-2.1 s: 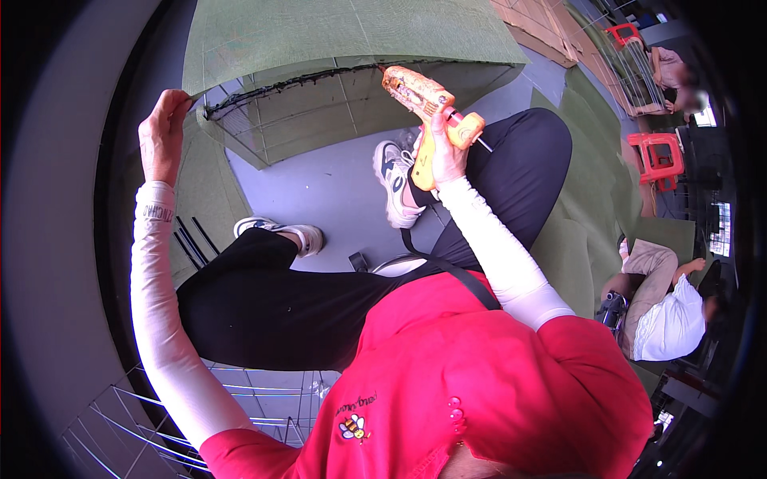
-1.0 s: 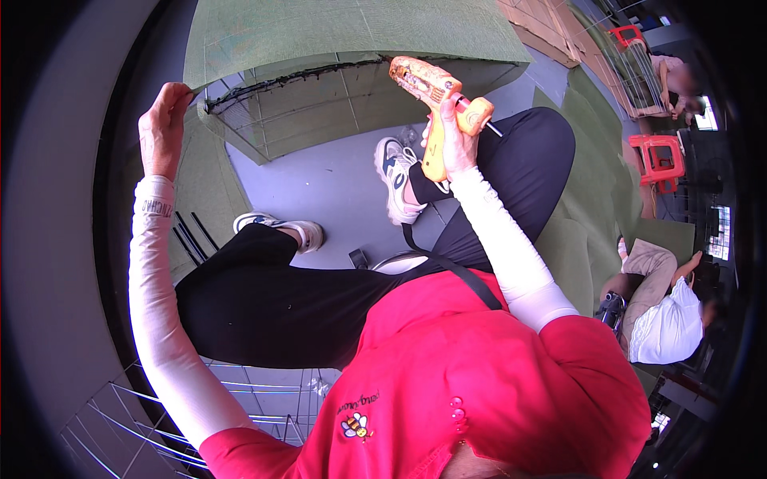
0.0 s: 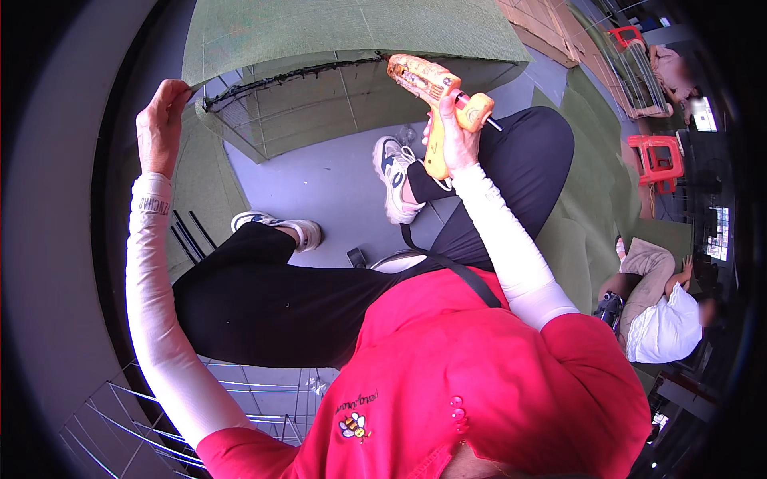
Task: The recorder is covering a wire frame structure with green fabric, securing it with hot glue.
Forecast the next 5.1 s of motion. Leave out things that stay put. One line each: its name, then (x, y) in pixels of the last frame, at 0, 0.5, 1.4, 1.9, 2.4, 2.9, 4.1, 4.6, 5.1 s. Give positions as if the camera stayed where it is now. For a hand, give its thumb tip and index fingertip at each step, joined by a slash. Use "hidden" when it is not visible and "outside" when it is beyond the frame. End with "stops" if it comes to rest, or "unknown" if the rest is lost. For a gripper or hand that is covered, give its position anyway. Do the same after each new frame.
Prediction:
orange hot glue gun: (440, 99) (438, 95) (443, 102) (593, 86) (532, 162) (501, 164) stops
green fabric sheet: (348, 23) (350, 23) (354, 22) (357, 21) (367, 30) (356, 17) (360, 16) (359, 9) (357, 10)
right hand: (445, 98)/(439, 100) (452, 89)/(439, 95) (446, 100)/(439, 108) (619, 99)/(570, 84) (548, 164)/(526, 155) (453, 98)/(439, 118) (411, 69)/(406, 84) (411, 71)/(407, 86) (390, 58)/(379, 83)

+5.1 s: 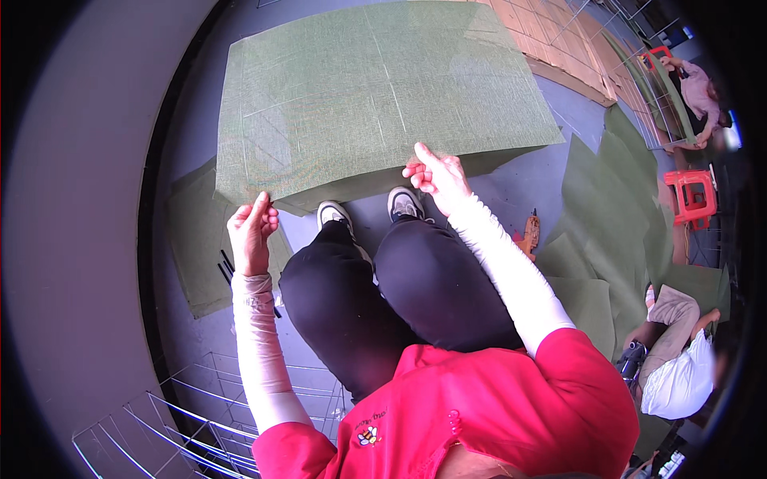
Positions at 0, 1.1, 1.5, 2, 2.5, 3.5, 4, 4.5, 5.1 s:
green fabric sheet: (386, 90) (374, 96) (369, 94) (338, 99) (324, 108) (323, 111) (384, 95) (384, 96) (383, 103)
left hand: (264, 196)/(268, 201) (268, 214)/(274, 220) (271, 216)/(276, 213) (273, 201)/(277, 206) (255, 197)/(271, 197) (256, 213)/(269, 220) (250, 214)/(260, 221) stops
right hand: (420, 144)/(410, 167) (423, 175)/(420, 174) (423, 177)/(421, 179) (434, 165)/(434, 170) (455, 150)/(459, 164) (454, 166)/(456, 179) (430, 170)/(426, 178) stops

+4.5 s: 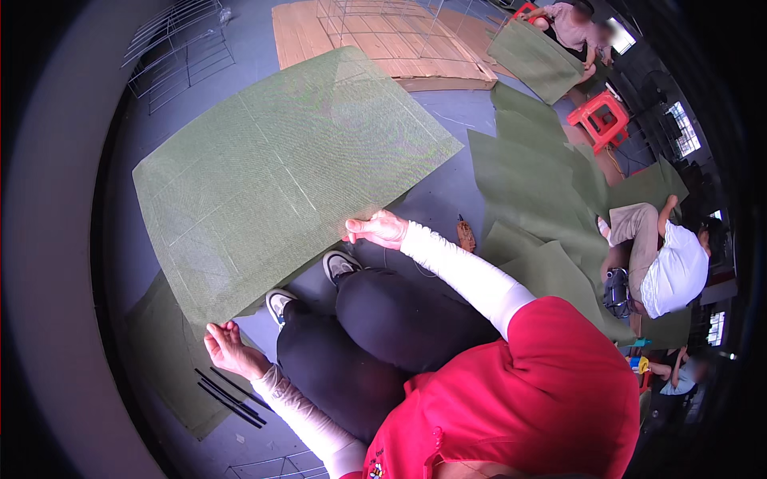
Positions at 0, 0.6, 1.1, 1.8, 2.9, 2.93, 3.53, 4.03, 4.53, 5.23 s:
green fabric sheet: (288, 170) (288, 177) (284, 174) (279, 169) (278, 174) (278, 173) (277, 176) (277, 175) (271, 173) (267, 177)
left hand: (209, 328)/(219, 329) (212, 324)/(220, 324) (215, 320)/(219, 317) (214, 311)/(217, 308) (264, 274)/(266, 272) (264, 273)/(266, 272) (265, 274)/(267, 272) (274, 272)/(278, 269) (272, 268)/(278, 268) (249, 281)/(256, 287)
right hand: (350, 224)/(349, 235) (353, 223)/(352, 232) (351, 224)/(350, 228) (338, 216)/(334, 225) (308, 240)/(307, 251) (308, 239)/(307, 250) (295, 251)/(294, 260) (295, 261)/(294, 268) (284, 256)/(285, 266) (284, 258)/(286, 265)

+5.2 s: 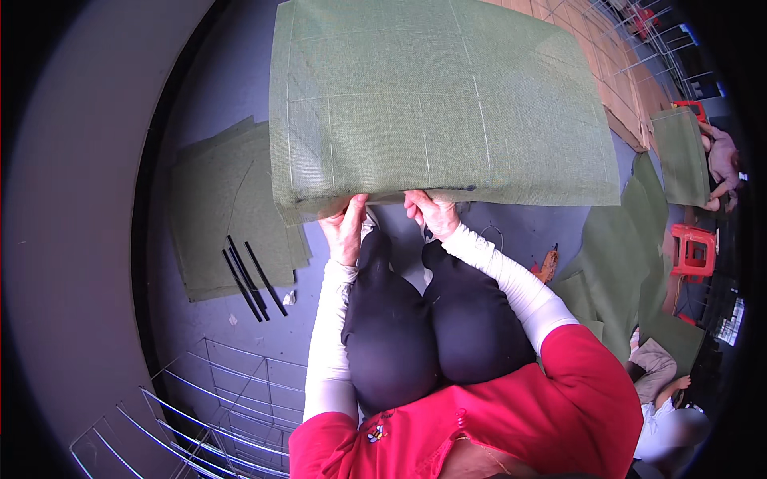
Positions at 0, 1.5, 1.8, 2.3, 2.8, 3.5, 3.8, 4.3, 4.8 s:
green fabric sheet: (443, 102) (434, 101) (432, 100) (429, 96) (431, 92) (440, 105) (438, 101) (448, 106) (451, 106)
left hand: (361, 194)/(364, 204) (334, 200)/(338, 203) (335, 199)/(338, 201) (319, 202)/(329, 208) (298, 204)/(316, 217) (386, 200)/(370, 146) (387, 202)/(398, 168) (382, 201)/(394, 178) (382, 202)/(393, 180)
right hand: (408, 191)/(405, 198) (371, 208)/(364, 219) (361, 195)/(356, 203) (359, 194)/(357, 202) (361, 194)/(359, 209) (364, 202)/(355, 200) (361, 202)/(357, 192) (363, 202)/(359, 193) (432, 202)/(436, 186)

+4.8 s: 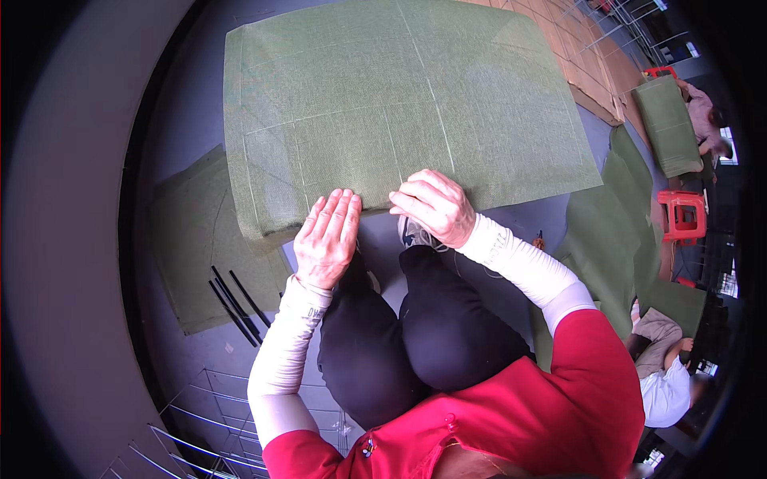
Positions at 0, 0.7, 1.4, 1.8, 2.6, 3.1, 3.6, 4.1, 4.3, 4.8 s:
left hand: (348, 219)/(356, 195) (354, 221)/(354, 196) (313, 222)/(313, 200) (286, 225)/(286, 200) (306, 210)/(309, 184) (317, 216)/(314, 183) (281, 225)/(283, 200) (277, 218)/(277, 198) (280, 221)/(274, 201) (310, 185)/(270, 154)
right hand: (399, 212)/(400, 195) (375, 217)/(369, 204) (335, 220)/(319, 195) (332, 214)/(319, 196) (380, 203)/(374, 164) (338, 208)/(324, 172) (336, 236)/(317, 181) (359, 221)/(352, 162) unknown

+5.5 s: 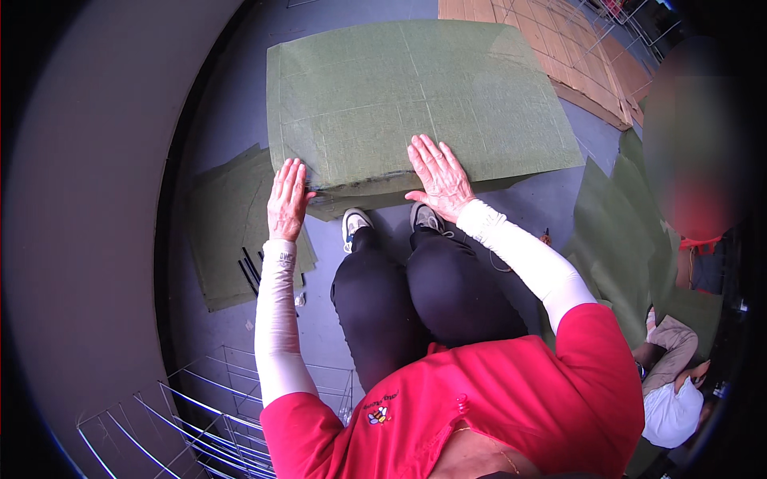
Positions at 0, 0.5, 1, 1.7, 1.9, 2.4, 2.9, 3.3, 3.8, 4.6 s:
left hand: (317, 192)/(304, 163) (329, 195)/(310, 163) (338, 182)/(339, 158) (331, 184)/(333, 159) (329, 182)/(330, 158) (314, 184)/(315, 165) (325, 178)/(321, 157) (304, 187)/(301, 161) (304, 188)/(299, 165) (268, 213)/(267, 203)
right hand: (408, 198)/(411, 147) (359, 184)/(349, 160) (360, 182)/(350, 159) (367, 186)/(368, 144) (369, 187)/(369, 143) (356, 198)/(357, 149) (330, 178)/(323, 154) (332, 184)/(326, 155) (313, 209)/(307, 161) (334, 187)/(320, 161)

